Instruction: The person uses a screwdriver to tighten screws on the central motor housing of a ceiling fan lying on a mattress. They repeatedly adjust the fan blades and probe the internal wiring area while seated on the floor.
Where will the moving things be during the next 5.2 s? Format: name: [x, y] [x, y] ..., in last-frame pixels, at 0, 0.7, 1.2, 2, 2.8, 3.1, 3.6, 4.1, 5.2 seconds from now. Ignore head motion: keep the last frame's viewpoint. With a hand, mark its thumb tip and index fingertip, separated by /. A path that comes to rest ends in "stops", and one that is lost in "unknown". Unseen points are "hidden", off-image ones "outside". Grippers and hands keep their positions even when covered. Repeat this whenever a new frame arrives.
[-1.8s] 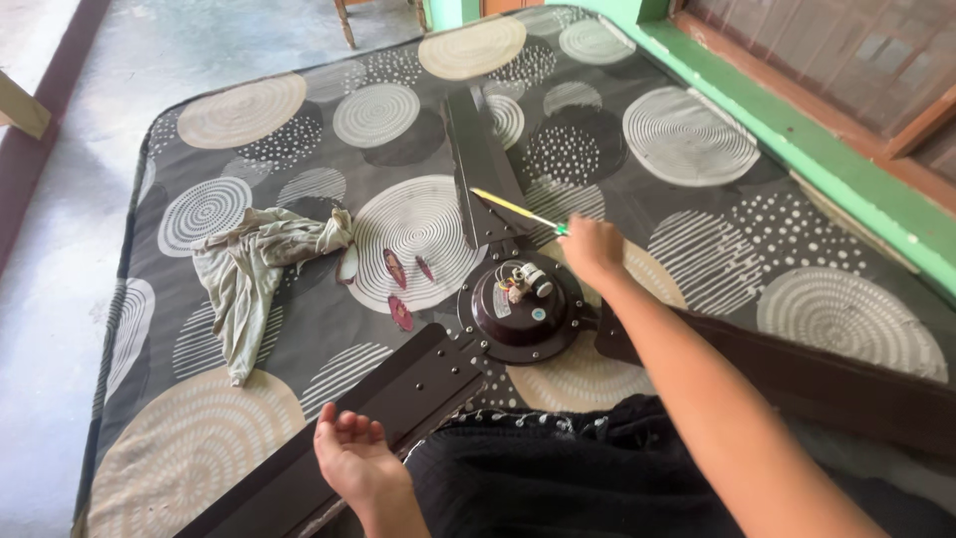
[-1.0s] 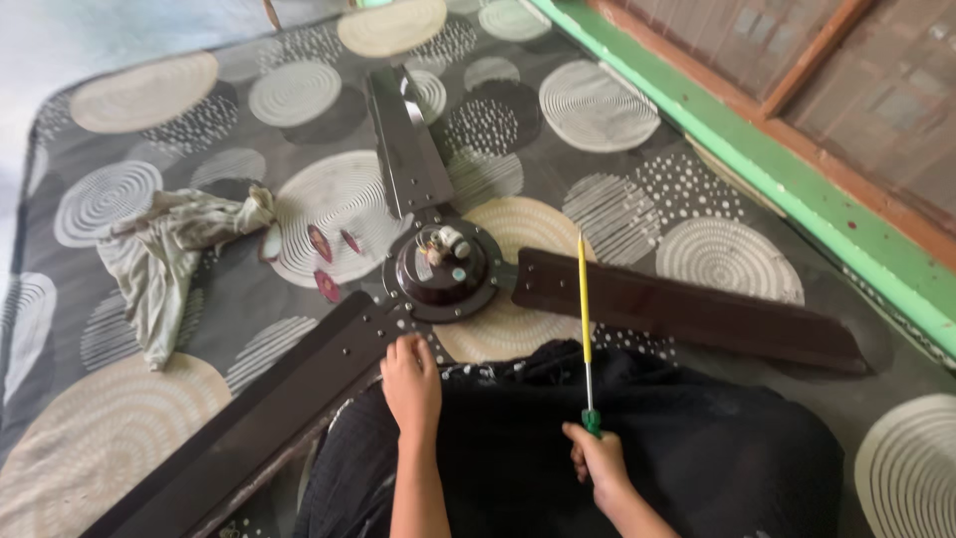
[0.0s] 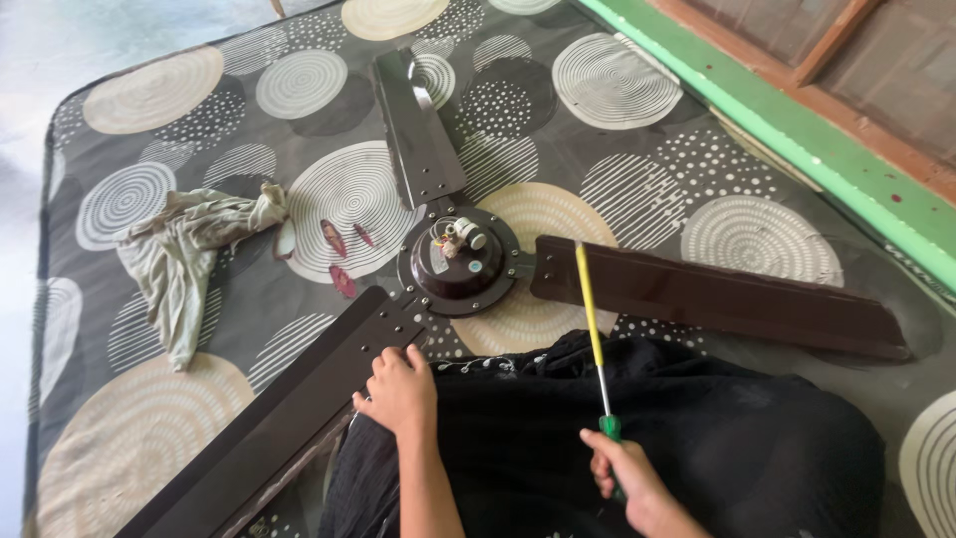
screwdriver with yellow shaft and green handle: [600, 369] [512, 401] [505, 417] [496, 404] [537, 372] [528, 374] [531, 375] [542, 375] [548, 339]
left hand: [412, 348]/[400, 360] [371, 343]/[359, 338] [348, 349]/[344, 344] [352, 349]/[346, 345] [384, 336]/[381, 329] [411, 328]/[411, 323] [478, 326]/[457, 295] [482, 313]/[459, 270] [470, 305]/[425, 264]
right hand: [588, 433]/[610, 464] [542, 485]/[567, 506] [541, 488]/[564, 502] [545, 464]/[566, 480] [546, 439]/[566, 469] [545, 441]/[570, 473] [548, 444]/[559, 458] [571, 444]/[573, 402] [591, 392]/[594, 361]

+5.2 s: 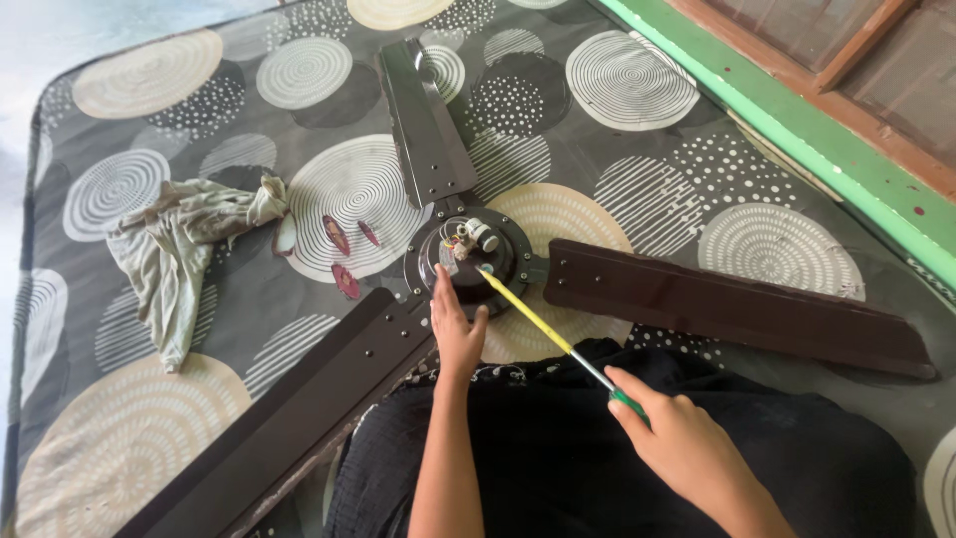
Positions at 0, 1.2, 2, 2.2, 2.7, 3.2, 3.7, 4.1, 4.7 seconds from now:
screwdriver with yellow shaft and green handle: [569, 350] [574, 415] [570, 412] [571, 413] [523, 414] [553, 389] [537, 403] [544, 407] [511, 430]
left hand: [484, 311]/[439, 268] [462, 316]/[479, 327] [460, 315]/[475, 321] [455, 316]/[477, 320] [432, 311]/[458, 334] [431, 312]/[453, 314] [432, 315]/[454, 315] [432, 314]/[453, 314] [417, 336]/[441, 335]
right hand: [615, 407]/[617, 374] [608, 489]/[598, 492] [602, 485]/[594, 491] [610, 485]/[606, 476] [558, 480]/[562, 480] [573, 469]/[570, 468] [568, 474]/[567, 481] [574, 481]/[569, 489] [551, 498]/[559, 511]

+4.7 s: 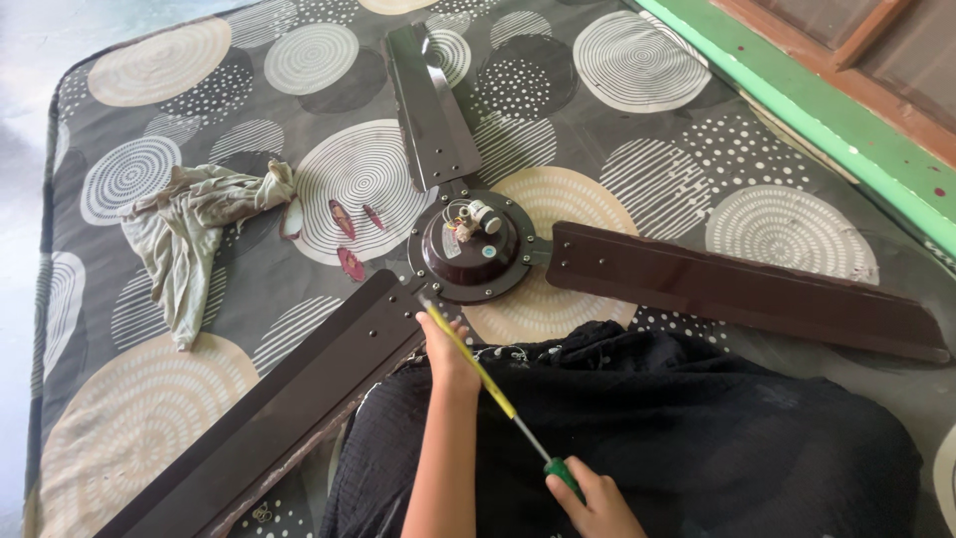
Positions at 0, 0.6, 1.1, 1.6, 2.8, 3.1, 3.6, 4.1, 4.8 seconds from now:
screwdriver with yellow shaft and green handle: [511, 412] [521, 399] [571, 349] [565, 355] [566, 355] [574, 356] [574, 354] [581, 355] [592, 347]
left hand: [417, 319]/[443, 319] [303, 391]/[306, 371] outside [255, 531]/[243, 530] [242, 457]/[239, 434] [443, 285]/[436, 290] [441, 303]/[442, 282] [442, 293]/[451, 285] [447, 290]/[440, 288]
right hand: [548, 479]/[556, 492] [558, 469]/[558, 482] [636, 380]/[641, 367] [666, 334]/[676, 329] [648, 354]/[652, 350] [651, 351]/[660, 347] [657, 370]/[663, 358] [671, 378]/[667, 359] [683, 362]/[683, 342]

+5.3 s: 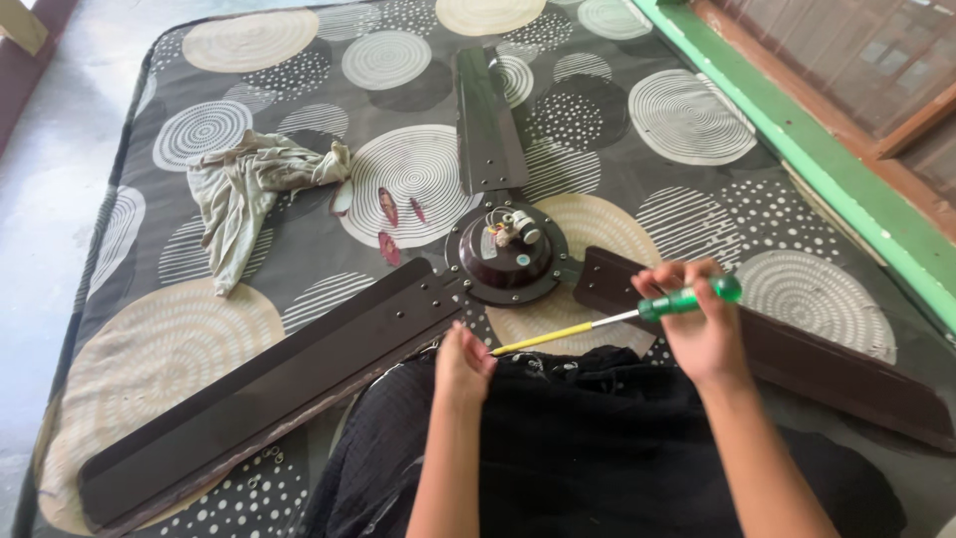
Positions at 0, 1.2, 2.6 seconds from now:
screwdriver with yellow shaft and green handle: [612, 318] [456, 192] [467, 186]
left hand: [454, 322]/[464, 333] [404, 332]/[428, 321] [410, 329]/[430, 323]
right hand: [698, 288]/[690, 288] [456, 92]/[460, 147] [457, 81]/[471, 134]

